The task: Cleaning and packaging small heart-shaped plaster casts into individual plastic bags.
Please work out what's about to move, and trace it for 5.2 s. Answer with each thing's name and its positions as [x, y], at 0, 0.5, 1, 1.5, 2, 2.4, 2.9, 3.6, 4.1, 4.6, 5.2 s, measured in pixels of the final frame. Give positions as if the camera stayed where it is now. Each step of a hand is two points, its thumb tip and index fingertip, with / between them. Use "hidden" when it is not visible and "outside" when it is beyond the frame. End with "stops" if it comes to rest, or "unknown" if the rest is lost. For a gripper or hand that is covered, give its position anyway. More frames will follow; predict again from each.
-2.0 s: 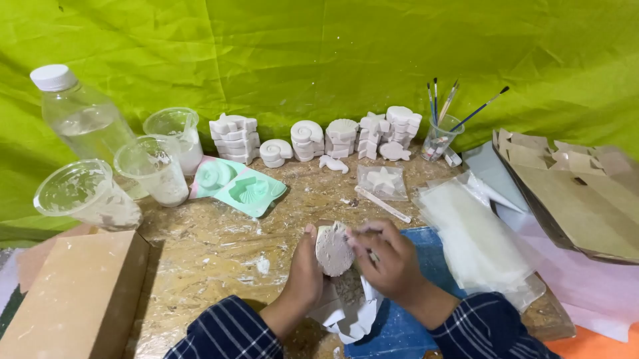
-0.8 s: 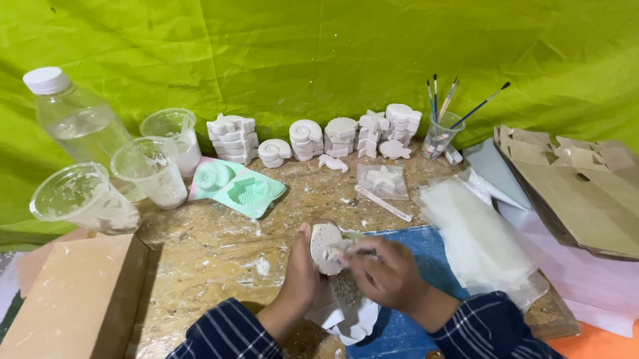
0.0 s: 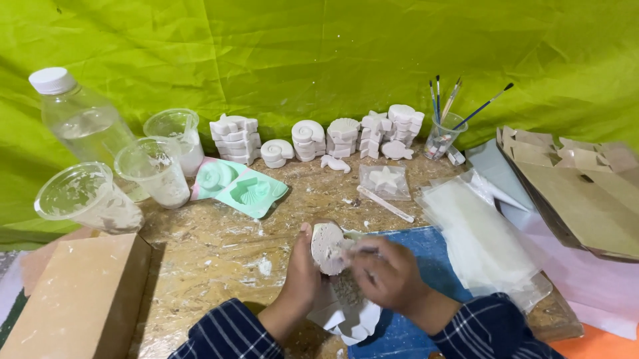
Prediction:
white shell-shaped plaster cast: [329, 248] [327, 246] [325, 243] [322, 241] [319, 237] [315, 238] stops
plaster-smeared metal cutter: [359, 253] [353, 260] [353, 265] [352, 262] [357, 251] [358, 240] [355, 243] [363, 233] [369, 224] [367, 227] [351, 245]
left hand: [305, 232]/[340, 242] [300, 232]/[330, 238] [297, 226]/[329, 232] [292, 225]/[328, 231] [290, 223]/[324, 223] [283, 224]/[321, 223] [282, 219]/[321, 225] [288, 221]/[322, 226] [279, 217]/[315, 227] [279, 216]/[316, 228] [281, 223]/[315, 223]
right hand: [350, 261]/[349, 256] [347, 263]/[336, 258] [349, 269]/[335, 265] [347, 268]/[333, 263] [349, 260]/[340, 251] [351, 251]/[349, 241] [352, 255]/[348, 243] [363, 244]/[340, 241] [376, 238]/[345, 228] [374, 241]/[342, 234] [351, 255]/[341, 241]

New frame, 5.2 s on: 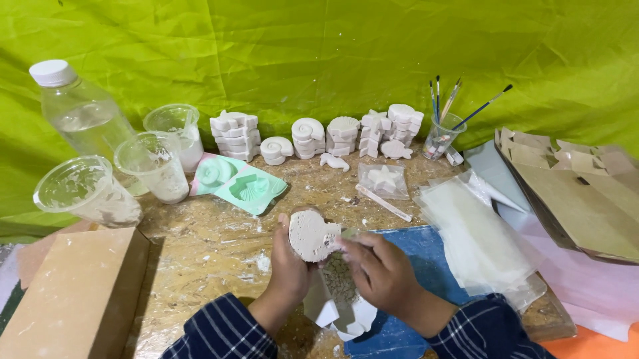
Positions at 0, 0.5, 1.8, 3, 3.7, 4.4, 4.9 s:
plaster-smeared metal cutter: [350, 244] [351, 240] [353, 245] [356, 254] [349, 240] [369, 230] [360, 230]
left hand: [281, 222]/[315, 222] [285, 222]/[322, 220] [278, 222]/[316, 219] [294, 227]/[329, 234] [294, 225]/[332, 233] [289, 215]/[334, 231] [279, 215]/[318, 218]
right hand: [350, 254]/[341, 240] [356, 245]/[343, 227] [350, 256]/[355, 234] [346, 256]/[347, 242] [347, 254]/[344, 246] [378, 240]/[378, 213] [370, 233]/[363, 210]

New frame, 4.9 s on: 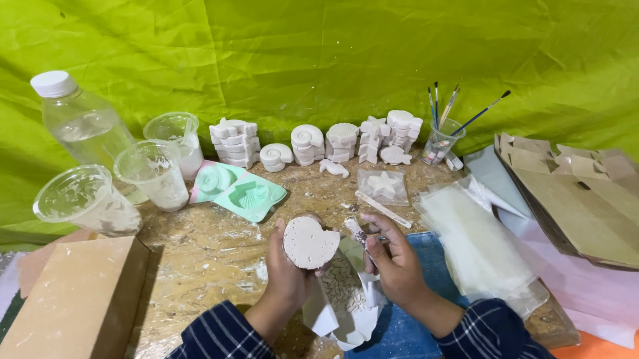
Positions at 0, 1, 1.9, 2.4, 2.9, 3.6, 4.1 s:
plaster-smeared metal cutter: [359, 237] [360, 254] [348, 253] [342, 258] [354, 249] [348, 254] [337, 259]
left hand: [278, 222]/[318, 225] [282, 225]/[321, 227] [279, 225]/[314, 231] [277, 225]/[312, 232] [279, 221]/[319, 228] [277, 225]/[309, 225] [274, 226]/[306, 231]
right hand: [370, 240]/[363, 217] [359, 260]/[355, 239] [349, 263]/[342, 244] [338, 267]/[330, 254] [351, 254]/[346, 236] [341, 259]/[334, 249] [335, 269]/[326, 257]

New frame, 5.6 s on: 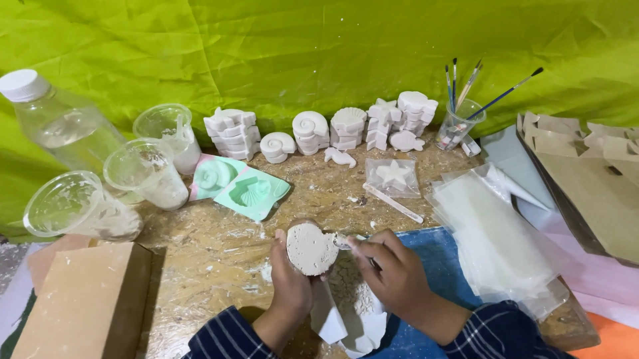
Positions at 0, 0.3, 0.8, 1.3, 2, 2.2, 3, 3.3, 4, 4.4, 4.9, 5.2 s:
white shell-shaped plaster cast: [310, 249] [310, 247] [311, 248] [308, 249] [308, 247] [308, 247] [319, 254] [327, 259] [336, 258] [333, 260] [338, 253] [333, 257]
plaster-smeared metal cutter: [356, 248] [349, 259] [351, 258] [345, 262] [356, 259] [358, 259] [349, 266] [347, 265] [351, 260] [346, 269] [345, 273] [398, 308]
left hand: [277, 239]/[317, 233] [275, 234]/[314, 227] [278, 240]/[314, 232] [274, 237]/[309, 226] [272, 237]/[309, 227] [273, 235]/[311, 226] [286, 235]/[328, 244] [300, 240]/[335, 238] [314, 240]/[335, 261] [313, 238]/[346, 263] [312, 230]/[335, 250] [311, 217]/[359, 239]
right hand: [356, 254]/[350, 238] [351, 263]/[343, 251] [354, 260]/[345, 248] [350, 265]/[336, 256] [352, 261]/[349, 250] [355, 260]/[354, 252] [350, 266]/[347, 261] [354, 265]/[348, 255] [354, 256]/[350, 247] [352, 272]/[341, 266] [356, 245]/[358, 239] [402, 204]/[403, 180]

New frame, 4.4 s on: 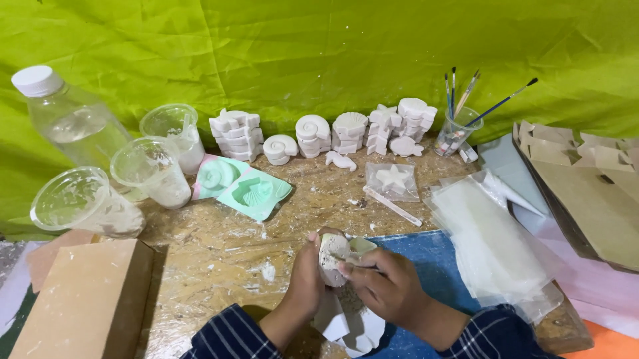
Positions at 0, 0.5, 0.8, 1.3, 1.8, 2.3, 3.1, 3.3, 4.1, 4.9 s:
white shell-shaped plaster cast: [334, 259] [340, 254] [335, 256] [335, 250] [328, 230] [348, 238] [351, 226] [344, 227] [326, 229] [332, 229]
plaster-smeared metal cutter: [353, 261] [358, 247] [404, 212] [402, 205] [393, 229] stops
left hand: [316, 238]/[347, 262] [314, 230]/[337, 250] [314, 217]/[360, 239] [316, 218]/[347, 242] [331, 239]/[326, 216] [359, 265]/[344, 229] [330, 237]/[331, 208] [341, 244]/[331, 207] [342, 249]/[308, 196] [348, 258]/[306, 206]
right hand: [353, 271]/[343, 265] [358, 245]/[360, 240] [404, 205]/[405, 183] [393, 198]/[389, 180] [397, 196]/[401, 172] [347, 236]/[346, 207] [365, 221]/[361, 197] [387, 212]/[371, 192] [396, 213]/[392, 189] [389, 196]/[390, 192]

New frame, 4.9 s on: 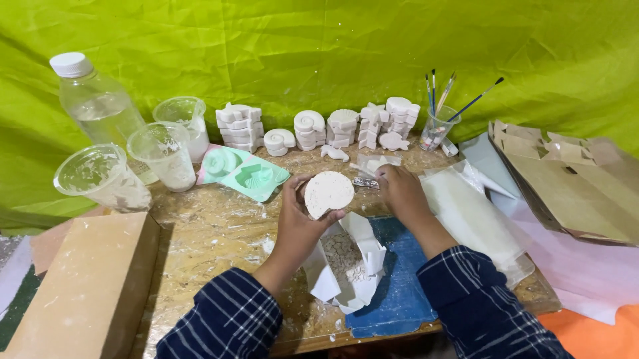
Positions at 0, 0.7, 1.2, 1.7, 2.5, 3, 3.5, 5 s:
white shell-shaped plaster cast: [329, 194] [327, 194] [319, 201] [323, 202] [317, 203] stops
pale pink plastic stick: hidden [357, 184] [335, 184] [342, 182] [345, 183] [346, 182] [344, 181] [335, 184]
left hand: [343, 218]/[306, 177] [326, 199]/[318, 172] [293, 194]/[312, 183] [294, 192]/[312, 179] [288, 196]/[308, 182] [286, 199]/[303, 185] [286, 199]/[301, 184] [292, 200]/[307, 183]
right hand: [380, 179]/[380, 176] [355, 197]/[347, 186] [341, 210]/[332, 200] [348, 205]/[339, 193] [344, 210]/[337, 200] [346, 207]/[338, 198] [346, 209]/[338, 198] [343, 211]/[331, 202]

